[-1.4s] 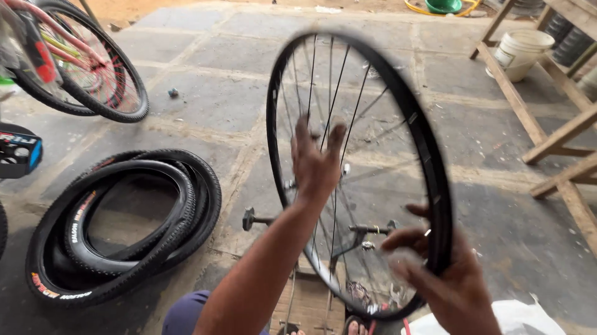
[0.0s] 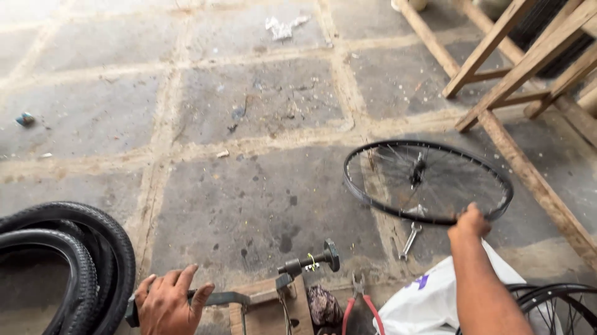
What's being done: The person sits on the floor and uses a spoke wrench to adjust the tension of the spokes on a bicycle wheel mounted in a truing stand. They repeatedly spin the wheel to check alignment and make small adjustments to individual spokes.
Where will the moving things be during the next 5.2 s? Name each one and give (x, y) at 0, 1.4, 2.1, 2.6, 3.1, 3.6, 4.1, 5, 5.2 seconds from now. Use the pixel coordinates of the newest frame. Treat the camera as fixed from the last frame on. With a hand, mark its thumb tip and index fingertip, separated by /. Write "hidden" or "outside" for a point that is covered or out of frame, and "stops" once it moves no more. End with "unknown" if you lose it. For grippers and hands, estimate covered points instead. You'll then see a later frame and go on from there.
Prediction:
black spoked bicycle wheel: (424, 180) (421, 193) stops
black spoked bicycle wheel: (550, 316) outside (484, 251) (318, 248) (299, 252) (304, 245) (285, 255) (267, 269) (263, 271)
left hand: (208, 282)/(193, 269) (168, 292)/(156, 281) (188, 293)/(153, 268) (202, 297)/(174, 264) (204, 300)/(173, 275) (207, 299)/(174, 272) (209, 295)/(180, 269) (250, 270)/(244, 249) (250, 267)/(239, 251)
right hand: (475, 193)/(477, 200) outside (560, 309)/(540, 280) (277, 270)/(274, 268) (263, 269)/(268, 265) (274, 267)/(280, 263) (262, 268)/(267, 263) (253, 284)/(256, 271) (272, 308)/(278, 281)

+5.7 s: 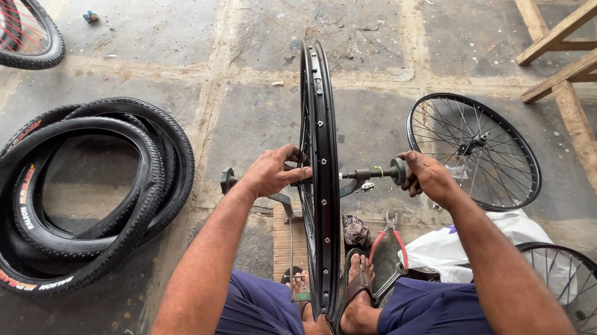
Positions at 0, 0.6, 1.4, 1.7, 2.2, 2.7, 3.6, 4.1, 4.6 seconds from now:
truing stand clamp screw knob: (398, 171) (398, 173) (395, 171) (390, 166) (393, 173) (384, 166) (388, 169) (381, 161) (381, 164)
left hand: (312, 172)/(299, 159) (313, 174)/(300, 161) (277, 157)/(255, 163) (275, 155)/(252, 165) (257, 157)/(240, 155) (255, 162)/(242, 162) stops
right hand: (406, 158)/(397, 158) (404, 170)/(400, 161) (369, 164)/(382, 149) (368, 159)/(382, 152) (366, 166)/(383, 148) (361, 169)/(380, 174) (363, 159)/(381, 150) (358, 159)/(376, 164) (358, 160)/(375, 159)

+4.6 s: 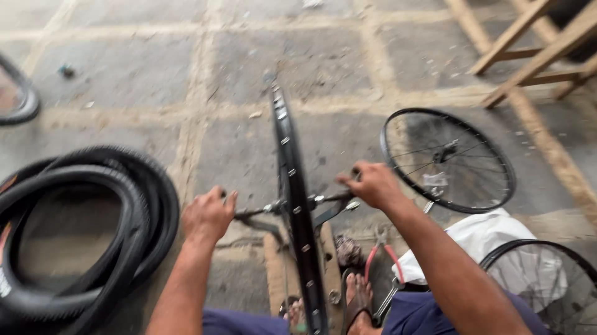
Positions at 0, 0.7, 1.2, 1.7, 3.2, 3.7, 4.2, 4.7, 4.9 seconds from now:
black spoked bicycle wheel: (297, 207) (297, 207) (297, 207) (297, 207) (301, 203) (307, 200) stops
truing stand clamp screw knob: (358, 181) (362, 180) (364, 191) (364, 178) (373, 185) stops
left hand: (235, 194)/(221, 195) (238, 194)/(225, 195) (240, 189)/(226, 195) (240, 191)/(226, 195) (272, 204)/(265, 185) (268, 201)/(262, 184) (269, 201)/(264, 185) (279, 215)/(269, 190) (278, 211)/(275, 198)
right hand: (336, 181)/(352, 177) (345, 182)/(360, 179) (352, 174)/(368, 173) (353, 186)/(361, 184) (332, 213)/(328, 187) (327, 207)/(330, 181) (336, 209)/(332, 186) (324, 211)/(323, 186) (321, 202)/(323, 189)

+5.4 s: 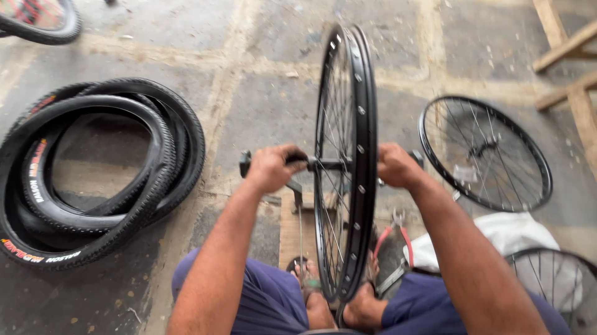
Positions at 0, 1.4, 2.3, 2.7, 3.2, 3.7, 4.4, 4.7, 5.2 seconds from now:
red-handled pliers: (396, 237) (402, 232) (546, 182) (191, 257) (273, 249) (304, 211) (304, 198) stops
steel open-ended wrench: (391, 278) (391, 278) (391, 278) (391, 278) hidden hidden hidden (418, 218) hidden
left hand: (308, 166)/(306, 157) (302, 158)/(295, 143) (382, 262)/(353, 179) (231, 279)/(237, 249) (290, 275)/(283, 247) (317, 239)/(311, 228) (323, 207)/(316, 206) (327, 216)/(307, 196) (319, 216)/(311, 199)
right hand: (360, 160)/(358, 158) (374, 219)/(394, 224) (537, 261)/(508, 237) (477, 176)/(463, 179) (374, 257)/(389, 263) (337, 238)/(350, 243) (367, 224)/(365, 226) (399, 221)/(391, 216) (355, 180)/(344, 198)

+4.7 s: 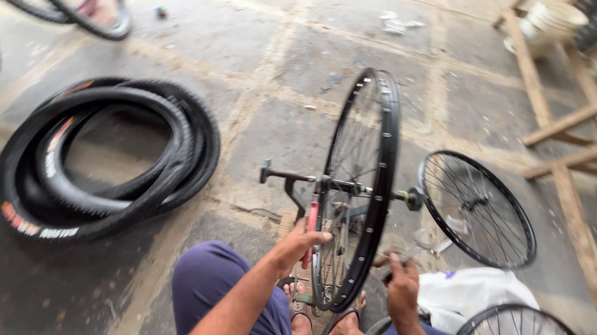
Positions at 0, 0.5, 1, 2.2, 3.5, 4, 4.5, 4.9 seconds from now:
red-handled pliers: (312, 216) (306, 217) (307, 216) (309, 216) (271, 227) (277, 242) (301, 230) (304, 221)
steel open-ended wrench: (410, 252) hidden hidden (388, 228) hidden (371, 289) stops
shiny silver wrench: (442, 246) (442, 246) (442, 246) (442, 246) (442, 246) (447, 240) (394, 255) hidden
left hand: (328, 234)/(309, 215) (319, 234)/(312, 219) (319, 235)/(313, 220) (321, 234)/(314, 220) (279, 210)/(287, 226) (288, 227)/(295, 240) (311, 248)/(311, 231) (315, 243)/(308, 221)
right hand: (392, 252)/(385, 247) (357, 206)/(344, 222) (339, 211)/(339, 220) (371, 203)/(369, 206) (373, 275)/(380, 279) (418, 240)/(434, 237) (381, 251)/(380, 264) (341, 242)/(342, 231)

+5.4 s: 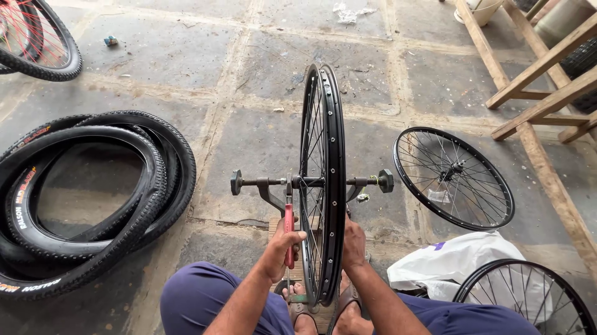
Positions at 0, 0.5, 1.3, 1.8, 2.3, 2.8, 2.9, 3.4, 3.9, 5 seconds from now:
black spoked bicycle wheel: (322, 183) (322, 183) (322, 183) (325, 181) (310, 189) (321, 183) stops
red-handled pliers: (288, 219) (289, 219) (292, 219) (279, 238) (385, 312) (417, 236) (408, 237) hidden hidden hidden
shiny silver wrench: hidden hidden (341, 188) (365, 212) (399, 247) (441, 203) (430, 204) (377, 245) (380, 249) hidden
left hand: (303, 235)/(298, 219) (302, 236)/(296, 217) (306, 236)/(292, 215) (288, 255)/(289, 237) (355, 315)/(311, 269) (324, 323)/(314, 281) (312, 319)/(302, 288) (311, 311)/(305, 301) (309, 316)/(306, 303) (293, 289)/(292, 285)
right hand: (331, 213)/(328, 219) (330, 214)/(331, 228) (345, 202)/(346, 196) (356, 236)/(350, 231) (408, 294)/(388, 289) (425, 215)/(422, 217) (412, 211)/(412, 220) (366, 254)/(375, 255) (371, 259)/(376, 255) (338, 185)/(337, 184)

